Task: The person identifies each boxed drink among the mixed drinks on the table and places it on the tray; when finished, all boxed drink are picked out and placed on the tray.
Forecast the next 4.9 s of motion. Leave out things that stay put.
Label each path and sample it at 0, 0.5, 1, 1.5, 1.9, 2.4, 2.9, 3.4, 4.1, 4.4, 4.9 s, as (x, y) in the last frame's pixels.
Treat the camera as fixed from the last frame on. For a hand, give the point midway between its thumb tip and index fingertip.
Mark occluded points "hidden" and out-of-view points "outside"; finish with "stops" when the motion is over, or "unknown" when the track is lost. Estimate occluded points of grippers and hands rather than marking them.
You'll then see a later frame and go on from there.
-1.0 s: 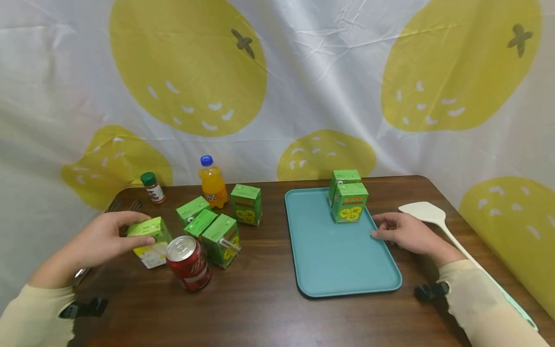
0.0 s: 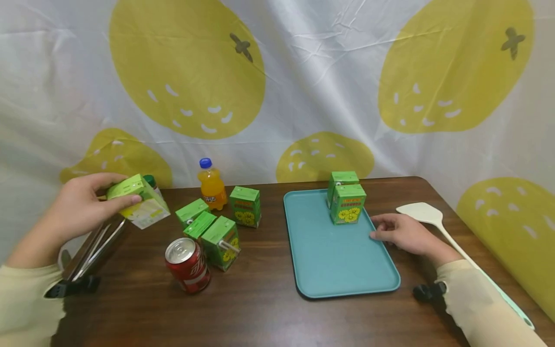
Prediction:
light green and white drink carton: (140, 201) (166, 181) (197, 179) (228, 178) (249, 182) (273, 191) (304, 207) (328, 218) (344, 222) (350, 222) (355, 222)
left hand: (149, 189) (174, 171) (206, 168) (237, 166) (256, 171) (280, 181) (310, 196) (332, 206) (349, 212) (355, 214) (362, 211)

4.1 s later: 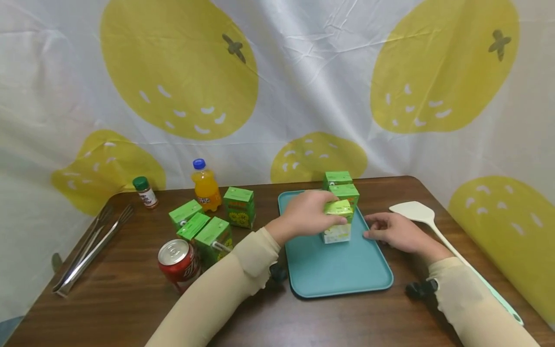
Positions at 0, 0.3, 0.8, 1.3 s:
light green and white drink carton: (338, 222) (344, 221) (349, 221) (351, 221)
left hand: (343, 211) (348, 213) (355, 211) (356, 209)

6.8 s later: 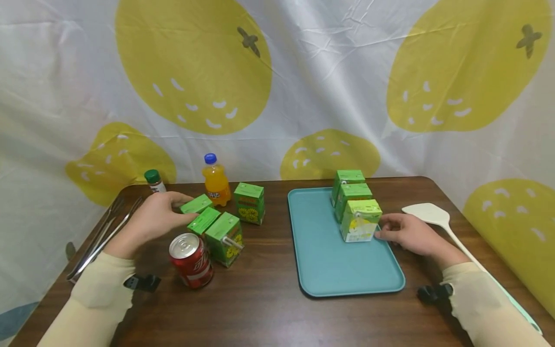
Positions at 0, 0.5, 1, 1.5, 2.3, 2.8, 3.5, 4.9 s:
green drink carton with yellow flowers: (199, 207) (198, 207) (193, 204) (192, 196) (210, 179) (228, 179) (267, 191) (350, 241)
left hand: (205, 206) (204, 206) (200, 200) (196, 187) (214, 169) (232, 167) (269, 181) (351, 229)

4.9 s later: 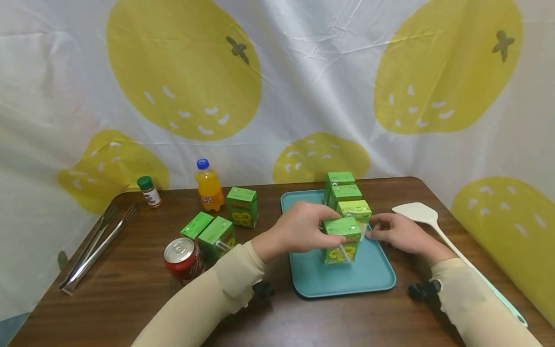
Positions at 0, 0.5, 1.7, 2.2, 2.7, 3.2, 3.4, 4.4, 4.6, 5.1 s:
green drink carton with yellow flowers: (343, 241) (357, 245) (363, 244) stops
left hand: (341, 229) (357, 233) (359, 229) (330, 211) (296, 198) (264, 192) (251, 193) (215, 203) (215, 207) (214, 214)

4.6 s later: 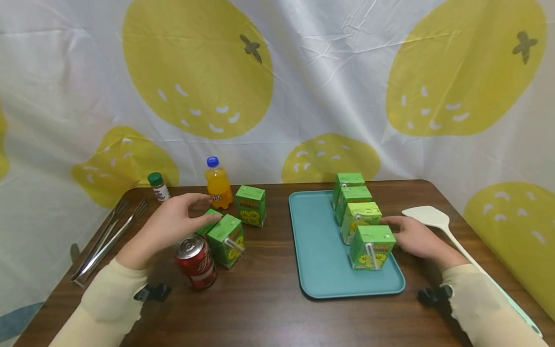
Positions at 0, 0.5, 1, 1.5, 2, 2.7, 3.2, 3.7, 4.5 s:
green and brown drink carton: (207, 225) (207, 225) (207, 223) (204, 221) (204, 221) (203, 219) (204, 211) (214, 188) (263, 172)
left hand: (223, 205) (222, 212) (221, 215) (217, 217) (217, 221) (217, 218) (211, 197) (217, 180) (265, 165)

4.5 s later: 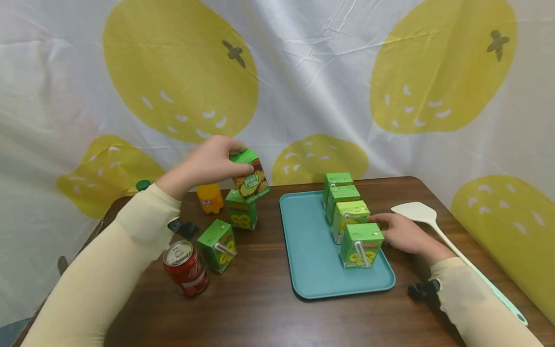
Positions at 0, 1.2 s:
green and brown drink carton: (250, 175) (300, 191)
left hand: (252, 168) (301, 182)

